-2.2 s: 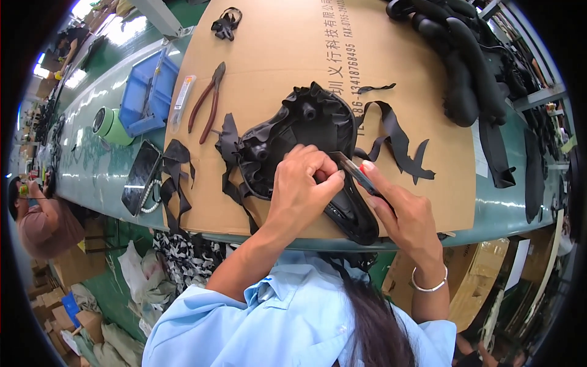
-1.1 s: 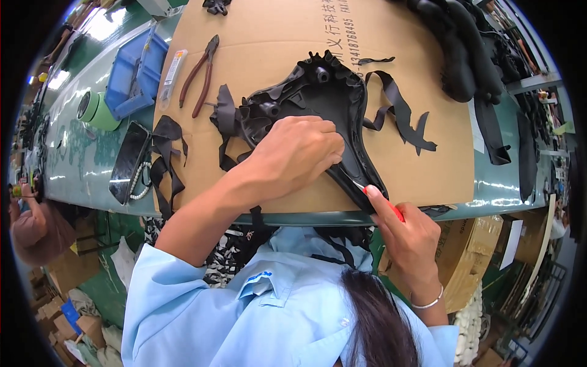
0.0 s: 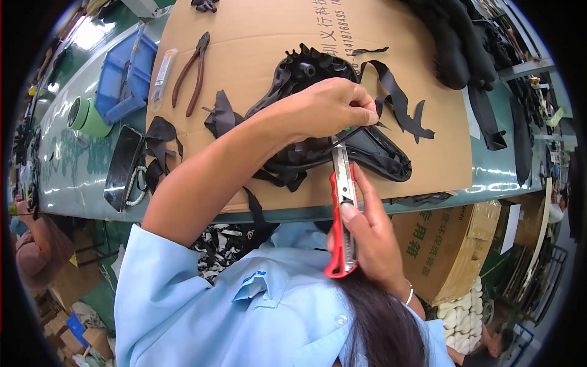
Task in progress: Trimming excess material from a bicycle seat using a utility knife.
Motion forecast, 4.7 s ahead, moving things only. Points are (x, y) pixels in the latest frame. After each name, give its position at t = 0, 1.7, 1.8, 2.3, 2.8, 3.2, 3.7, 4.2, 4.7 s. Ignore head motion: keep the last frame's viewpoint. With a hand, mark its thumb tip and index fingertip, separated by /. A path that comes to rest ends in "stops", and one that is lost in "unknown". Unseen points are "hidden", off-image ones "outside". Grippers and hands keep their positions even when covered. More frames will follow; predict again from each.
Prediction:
red utility knife: (343, 206) (386, 193) (384, 168) (385, 128) (379, 145) (375, 142) (375, 193) (386, 131) (390, 178)
black bicycle seat: (316, 138) (311, 114) (300, 119) (324, 92) (327, 91) (318, 126) (301, 112) (288, 160) (304, 173)
long black trim strip: hidden (347, 154) (345, 152) (325, 63) (358, 56) (316, 77) (321, 70) (323, 98) (273, 79)
left hand: (373, 123)/(364, 124) (339, 128)/(336, 142) (342, 136)/(340, 149) outside/(331, 8) (364, 12)/(366, 27) (334, 101)/(333, 89) (322, 39)/(310, 50) (335, 63)/(316, 102) outside/(222, 22)
right hand: (349, 208)/(352, 171) (385, 215)/(398, 178) (395, 191)/(399, 154) (387, 149)/(391, 109) (379, 168)/(388, 127) (387, 162)/(381, 124) (380, 203)/(386, 163) (399, 148)/(378, 112) (396, 202)/(392, 158)

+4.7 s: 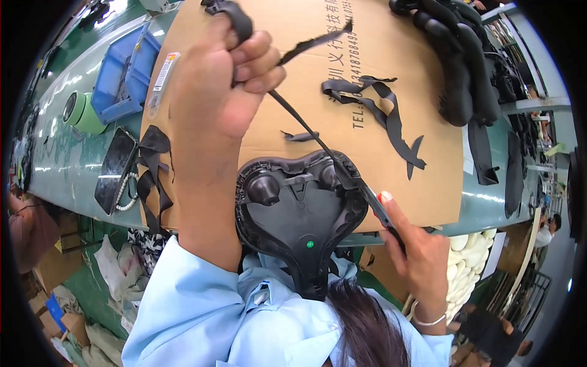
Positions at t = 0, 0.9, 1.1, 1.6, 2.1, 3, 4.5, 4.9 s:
red utility knife: (382, 216) (486, 151) (442, 174) (423, 191) (422, 178) (395, 189) (380, 174) (379, 185)
black bicycle seat: (301, 211) (291, 22) outside hidden hidden hidden hidden hidden
black bicycle seat: hidden hidden hidden (414, 0) (297, 58) (326, 131) (282, 186) (277, 160)
long black trim strip: (280, 99) (237, 95) stops
left hand: (243, 8)/(236, 39) outside/(261, 9) outside (414, 14)/(404, 7) (336, 136)/(312, 124) (358, 168)/(350, 169) (296, 152)/(296, 131) (336, 180)/(321, 187)
right hand: (385, 238)/(387, 198) (468, 141)/(479, 128) (434, 172)/(440, 163) (412, 191)/(415, 185) (408, 180)/(415, 170) (394, 205)/(411, 171) (374, 192)/(378, 173) (373, 207)/(385, 178)

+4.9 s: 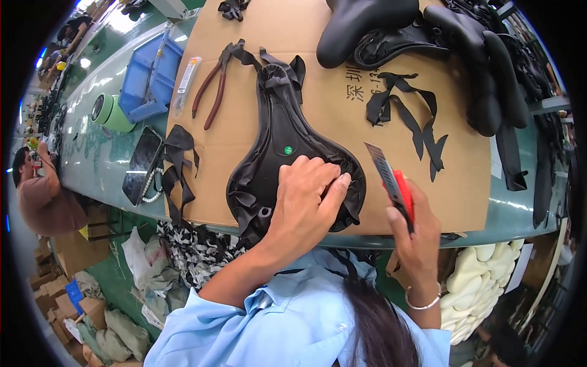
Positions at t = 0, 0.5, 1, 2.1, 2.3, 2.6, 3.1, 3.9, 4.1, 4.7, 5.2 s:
red utility knife: (393, 186) (388, 179) (383, 206) (385, 183) (376, 209) (392, 184) (385, 182) (412, 181) (394, 189) (380, 258) (491, 149)
black bicycle seat: (289, 161) (289, 163) (289, 163) (357, 117) (335, 147) (304, 156) (306, 162) (326, 211) (310, 225) (346, 213) (305, 113)
long black trim strip: hidden hidden (346, 179) (365, 58) (348, 131) (359, 135) (369, 139) (275, 153) (314, 106) (203, 79) (270, 64)
left hand: (348, 180)/(333, 187) (343, 187)/(336, 193) (325, 179)/(322, 190) outside/(351, 26) (371, 77)/(363, 92) (358, 135)/(350, 129) (366, 134)/(348, 131) (267, 119)/(301, 135) (286, 64)/(317, 114) (94, 68)/(101, 74) (278, 69)/(280, 72)
right hand: (386, 209)/(399, 179) (405, 212)/(390, 170) (398, 238)/(384, 199) (380, 211)/(400, 172) (379, 229)/(393, 187) (391, 196)/(386, 160) (387, 199)/(391, 161) (418, 197)/(404, 159) (410, 210)/(391, 174) (373, 278)/(392, 244) (458, 152)/(496, 124)

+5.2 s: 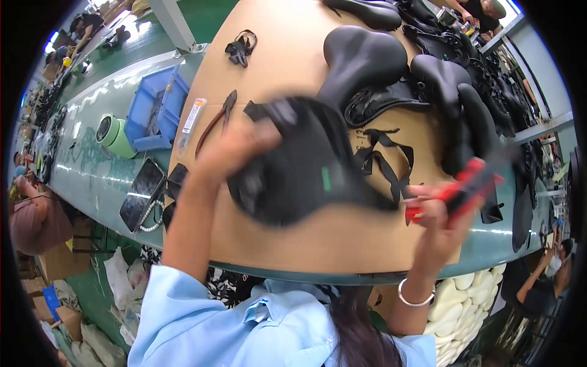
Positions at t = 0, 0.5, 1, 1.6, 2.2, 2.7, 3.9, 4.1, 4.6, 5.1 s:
red utility knife: (459, 195) (419, 215) (384, 230) (405, 240) (367, 217) (387, 273) (410, 274) (390, 274) (357, 296) (367, 221)
black bicycle seat: (360, 62) (357, 58) (380, 176) (335, 201) (326, 196) (332, 206) (330, 211) (328, 222) (328, 241) (307, 228)
left hand: (279, 123)/(278, 123) (356, 70)/(329, 63) (337, 195)/(340, 182) (349, 196)/(324, 202) (348, 219)/(337, 219) (353, 231)/(342, 230) (343, 237)/(342, 231) (363, 233)/(360, 223) (375, 210)/(369, 207) (310, 208)/(303, 204)
right hand: (428, 200)/(466, 172) (403, 217)/(417, 202) (360, 256)/(387, 222) (385, 257)/(400, 239) (380, 244)/(380, 213) (394, 291)/(395, 262) (406, 289)/(406, 265) (391, 285)/(403, 253) (366, 310)/(368, 274) (344, 234)/(360, 216)

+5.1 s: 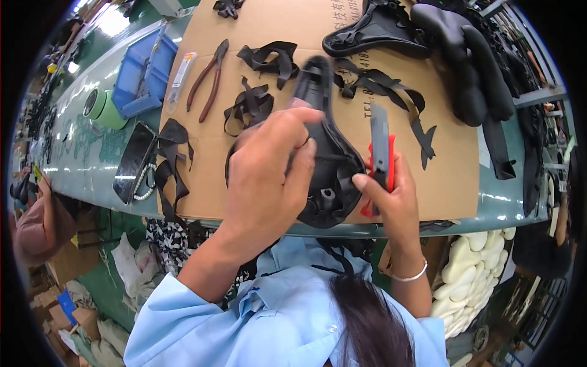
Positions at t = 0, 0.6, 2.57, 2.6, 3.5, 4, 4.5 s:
red utility knife: (380, 161) (381, 194) (394, 168) (393, 171) (383, 176) (376, 221) (390, 165)
black bicycle seat: (312, 156) (290, 155) (300, 162) (302, 162) (291, 154) (299, 157) (332, 223)
long black trim strip: hidden (318, 164) (406, 70) (410, 65) (365, 143) (311, 79) (351, 94)
left hand: (313, 141)/(305, 138) (329, 176)/(322, 176) (384, 78)/(373, 94) (384, 67)/(378, 85) (343, 159)/(333, 150) (308, 67)/(305, 84) (341, 86)/(352, 139)
right hand: (355, 176)/(370, 156) (390, 219)/(386, 174) (394, 192)/(403, 152) (392, 193)/(404, 152) (388, 194)/(384, 155) (375, 243)/(390, 204) (406, 183)/(387, 152)

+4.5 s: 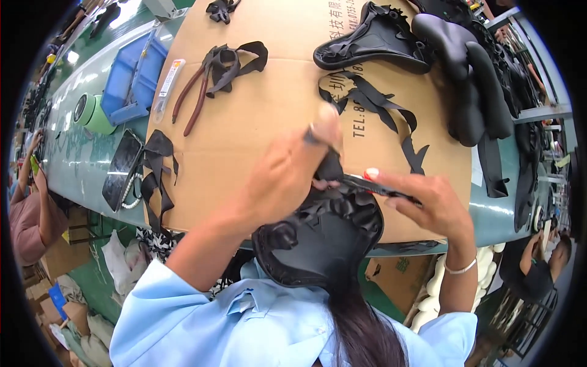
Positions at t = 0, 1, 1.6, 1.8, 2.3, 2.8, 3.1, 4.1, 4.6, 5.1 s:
red utility knife: (381, 188) (399, 210) (384, 264) (407, 249) (500, 196) (425, 189) (409, 181) (384, 190) (410, 215) (389, 233)
black bicycle seat: (319, 239) (334, 234) (330, 234) (330, 234) (314, 56) hidden hidden hidden hidden hidden
black bicycle seat: (378, 41) (378, 41) (378, 41) (378, 41) (378, 41) (388, 54) (343, 151) (341, 139) (345, 143) (345, 150)
long black trim strip: (326, 161) (297, 169) (29, 145) (178, 141) (236, 166) stops
left hand: (330, 114)/(340, 168) (328, 295)/(253, 234) (44, 110)/(45, 120) (154, 142)/(160, 123) (263, 25)/(279, 38) (372, 62)/(371, 52) (362, 221)/(359, 215) (364, 172)/(355, 171) (365, 177)/(357, 176) (364, 185)/(358, 183)
right hand: (396, 207)/(379, 176) (420, 229)/(403, 198) (382, 287)/(396, 252) (382, 268)/(414, 234) (472, 187)/(486, 168) (413, 192)/(419, 177) (392, 201)/(405, 187) (382, 221)/(400, 186) (408, 235)/(425, 205) (393, 251)/(397, 221)

